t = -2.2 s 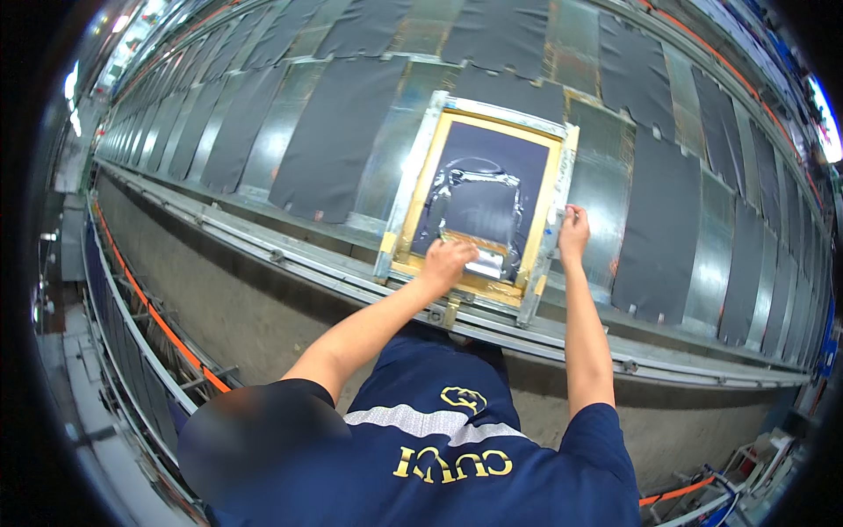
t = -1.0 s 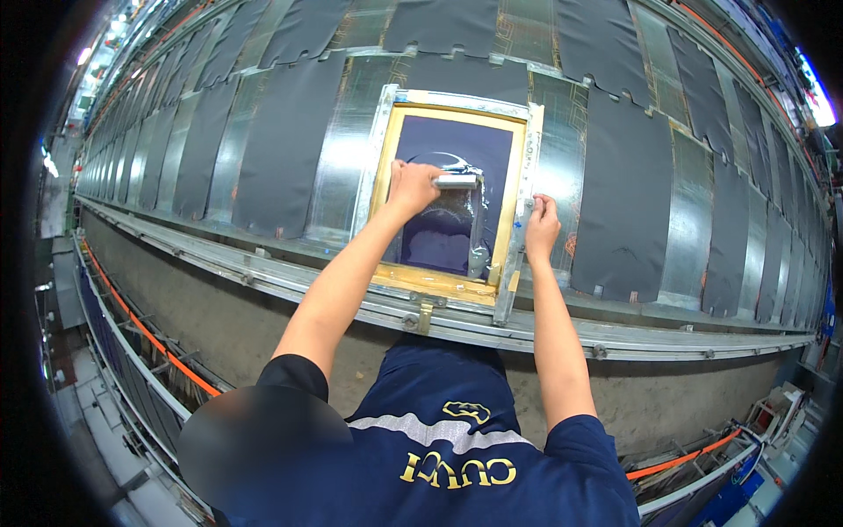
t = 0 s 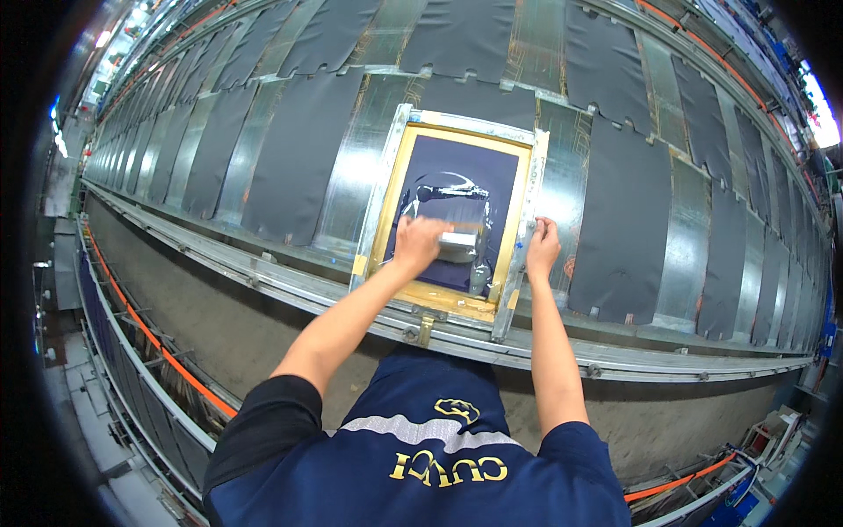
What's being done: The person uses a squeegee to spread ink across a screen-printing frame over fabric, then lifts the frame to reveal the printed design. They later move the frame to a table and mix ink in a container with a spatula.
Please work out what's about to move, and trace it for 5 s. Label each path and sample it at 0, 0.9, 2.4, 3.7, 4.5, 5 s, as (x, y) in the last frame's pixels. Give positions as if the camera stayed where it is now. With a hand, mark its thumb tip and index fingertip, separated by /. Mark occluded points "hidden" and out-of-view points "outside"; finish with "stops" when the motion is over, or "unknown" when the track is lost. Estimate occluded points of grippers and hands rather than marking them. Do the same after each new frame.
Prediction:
screen-printing frame with yellow border: (453, 219) (345, 193) (299, 191) (248, 174) (224, 180) (225, 180)
metal-handled squeegee: (450, 238) (342, 258) (294, 194) (233, 226) (212, 196) (204, 209)
left hand: (433, 236)/(449, 232) (331, 273)/(340, 255) (283, 195)/(291, 192) (228, 233)/(233, 226) (205, 198)/(211, 196) (201, 209)/(205, 207)
right hand: (542, 222)/(540, 219) (428, 187)/(430, 185) (355, 184)/(359, 183) (284, 162)/(290, 161) (252, 173)/(256, 172) (252, 173)/(257, 173)

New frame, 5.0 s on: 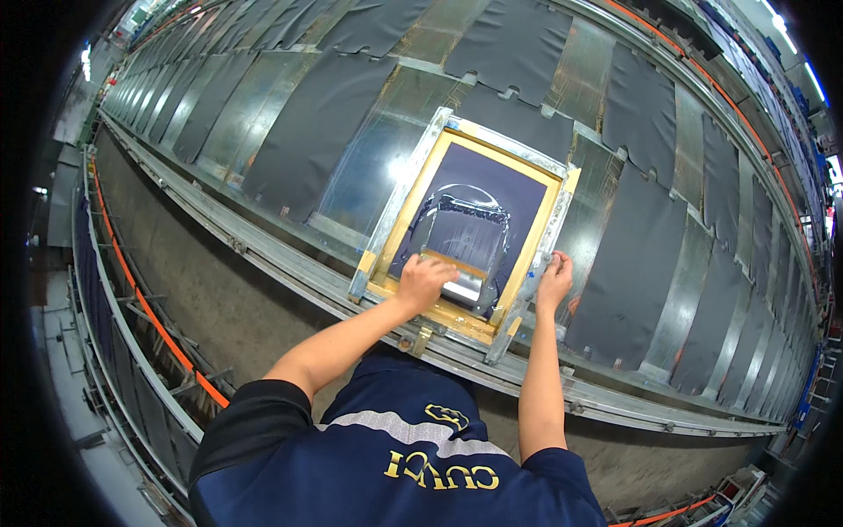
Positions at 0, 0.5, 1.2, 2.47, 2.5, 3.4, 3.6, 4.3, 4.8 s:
screen-printing frame with yellow border: (469, 229) (469, 230) (468, 230) (286, 157) stops
metal-handled squeegee: (453, 278) (453, 282) (457, 298) (299, 154) (296, 162) (298, 154) (296, 170) (249, 235) (253, 193)
left hand: (442, 274)/(456, 275) (445, 280)/(457, 280) (439, 298)/(456, 292) (285, 157)/(294, 155) (284, 160)/(293, 158) (285, 154)/(294, 150) (285, 168)/(293, 167) (238, 239)/(248, 231) (250, 195)/(259, 198)
right hand: (558, 255)/(556, 254) (555, 256)/(554, 254) (571, 247)/(571, 242) (358, 169)/(363, 170) (357, 169)/(362, 169) (357, 169)/(361, 169) (357, 171)/(362, 171) (341, 199)/(348, 191) (246, 224)/(241, 203)

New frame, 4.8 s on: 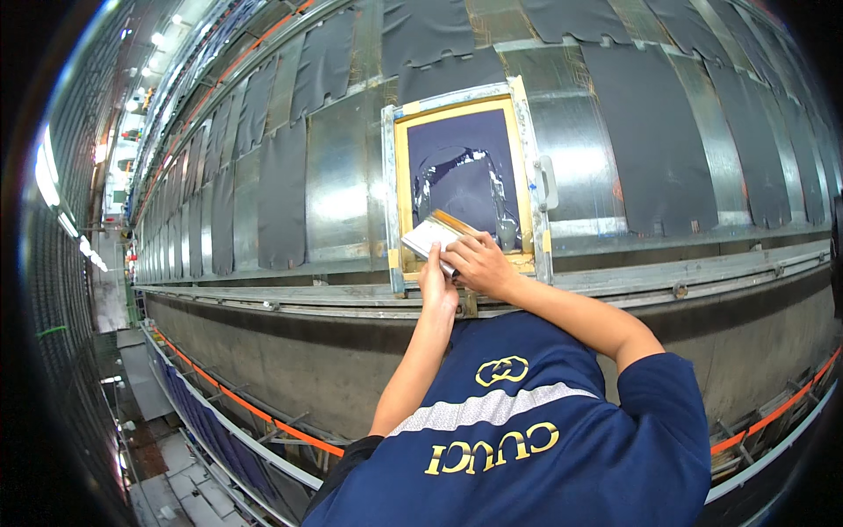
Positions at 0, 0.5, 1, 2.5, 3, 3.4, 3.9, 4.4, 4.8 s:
screen-printing frame with yellow border: (464, 182) (464, 182) (463, 180) (298, 223) (308, 222) stops
metal-handled squeegee: (440, 238) (452, 242) (434, 170) (279, 261) (286, 235) (288, 260) (288, 254) (289, 233) (273, 270)
left hand: (433, 243)/(440, 243) (439, 253)/(439, 240) (437, 193)/(429, 185) (274, 273)/(274, 264) (280, 243)/(285, 233) (283, 262)/(287, 259) (283, 256)/(287, 252) (283, 235)/(288, 234) (269, 276)/(269, 266)
right hand: (458, 275)/(443, 254) (470, 252)/(463, 222) (537, 157)/(545, 144) (319, 205)/(324, 199) (328, 205)/(334, 198) (325, 205)/(330, 199) (325, 206)/(331, 202) (331, 205)/(338, 200) (314, 189)/(319, 186)

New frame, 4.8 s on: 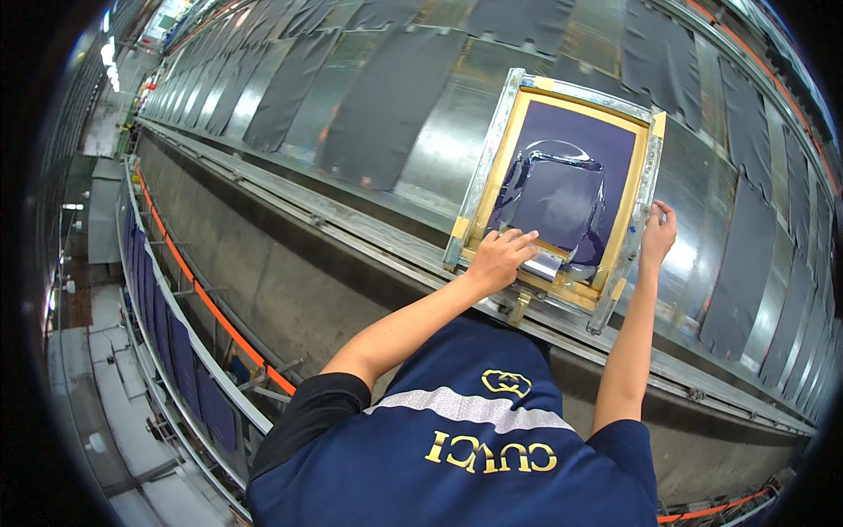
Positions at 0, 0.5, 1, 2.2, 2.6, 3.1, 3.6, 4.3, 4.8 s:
screen-printing frame with yellow border: (560, 195) (394, 130) (382, 133) (389, 133) (397, 135) (302, 110) (298, 114) stops
metal-handled squeegee: (537, 258) (378, 181) (392, 109) (393, 118) (362, 176) (284, 143) (292, 110) (295, 101) (294, 100)
left hand: (514, 258)/(534, 248) (371, 190)/(376, 177) (375, 115)/(384, 108) (382, 115)/(392, 114) (350, 185)/(362, 174) (276, 148)/(282, 140) (286, 114)/(293, 108) (288, 100)/(294, 100) (289, 99)/(294, 99)
right hand: (654, 207)/(654, 205) (468, 141)/(473, 142) (450, 136)/(455, 136) (456, 135)/(464, 138) (469, 128)/(471, 129) (342, 105)/(345, 106) (334, 107)/(340, 108) stops

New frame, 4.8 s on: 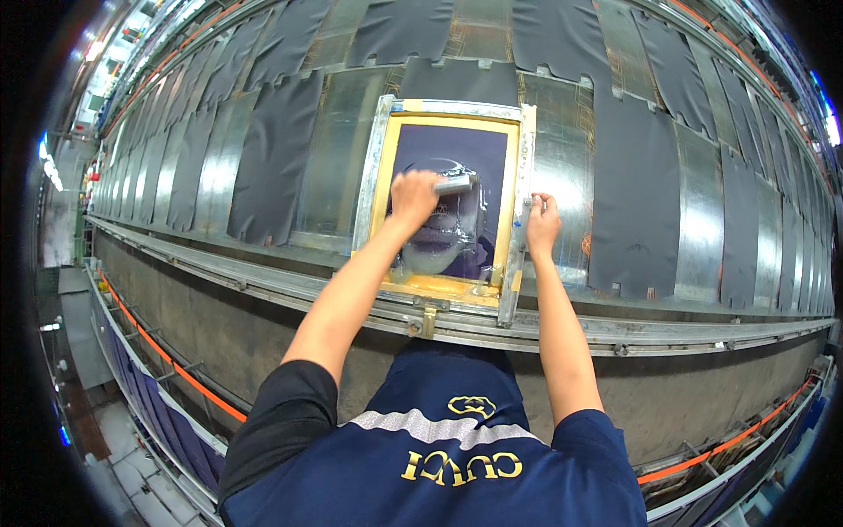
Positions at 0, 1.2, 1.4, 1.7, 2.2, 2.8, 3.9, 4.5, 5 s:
screen-printing frame with yellow border: (447, 204) (277, 193) (274, 196) (275, 196) (276, 193) (275, 192) (193, 194) stops
metal-handled squeegee: (448, 184) (278, 250) (278, 245) (274, 183) (274, 207) (273, 192) (191, 228) (195, 190) (188, 211)
left hand: (438, 184)/(443, 182) (268, 258)/(274, 245) (268, 252)/(277, 241) (263, 189)/(267, 181) (260, 205)/(267, 201) (261, 191)/(268, 189) (187, 236)/(187, 227) (190, 196)/(193, 188) (182, 209)/(187, 209)
right hand: (538, 197)/(536, 197) (335, 178)/(338, 177) (330, 178)/(334, 177) (329, 180)/(334, 178) (329, 181)/(334, 180) (331, 179)/(336, 178) (216, 181)/(221, 180) stops

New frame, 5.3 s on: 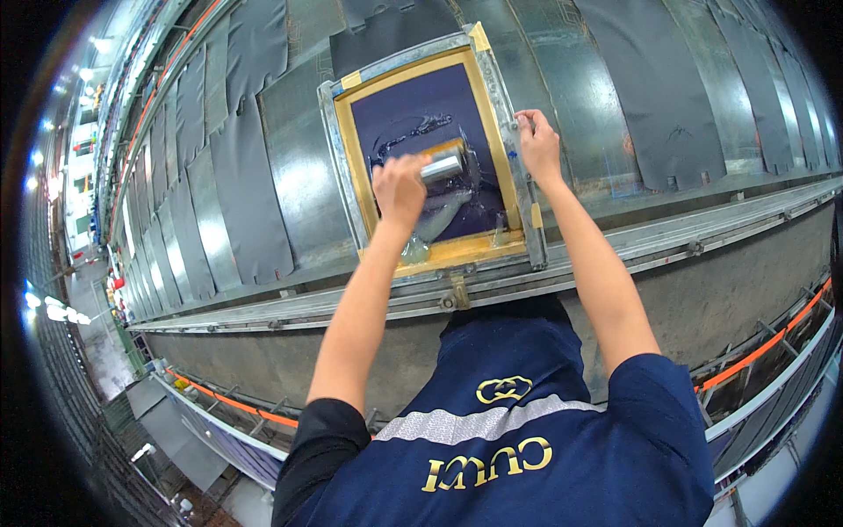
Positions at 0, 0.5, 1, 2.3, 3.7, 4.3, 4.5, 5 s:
screen-printing frame with yellow border: (428, 158) (428, 162) (426, 163) (256, 222) (260, 189) stops
metal-handled squeegee: (437, 163) (418, 123) (451, 235) (268, 283) (248, 298) stops
left hand: (414, 169)/(429, 163) (397, 127)/(407, 123) (435, 240)/(447, 231) (257, 293)/(259, 283) (246, 297)/(247, 289) stops
right hand: (523, 117)/(520, 118) (518, 115)/(516, 115) (521, 105)/(520, 104) (283, 206)/(284, 197) (271, 226)/(270, 209) stops

